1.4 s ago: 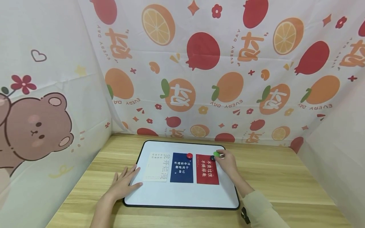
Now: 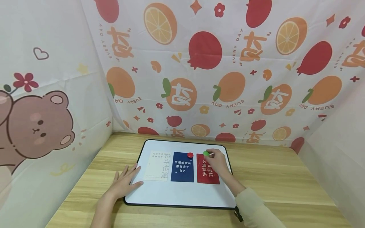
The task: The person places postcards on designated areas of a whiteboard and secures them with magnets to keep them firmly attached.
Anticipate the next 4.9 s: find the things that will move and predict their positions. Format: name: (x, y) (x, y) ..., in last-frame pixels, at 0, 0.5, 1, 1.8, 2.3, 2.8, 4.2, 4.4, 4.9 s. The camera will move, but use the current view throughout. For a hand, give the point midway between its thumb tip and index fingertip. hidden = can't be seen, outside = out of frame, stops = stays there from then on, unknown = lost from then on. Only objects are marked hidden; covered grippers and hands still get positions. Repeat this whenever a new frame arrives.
green round magnet: (206, 154) (202, 154) (199, 154) (195, 154) (192, 154) (189, 154) (183, 153) (182, 153) (177, 153)
right hand: (196, 154) (191, 154) (188, 154) (184, 154) (181, 154) (178, 154) (173, 153) (171, 153) (167, 153)

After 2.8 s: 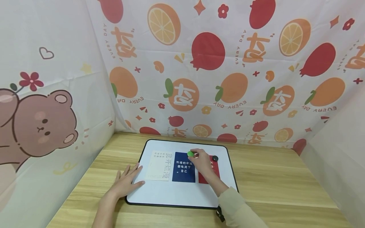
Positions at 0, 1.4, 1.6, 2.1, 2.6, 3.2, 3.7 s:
green round magnet: (190, 154) (185, 153) (184, 153) (179, 153) (172, 154) (166, 156) hidden
right hand: (180, 154) (175, 153) (173, 153) (169, 153) (161, 155) (156, 158) unknown

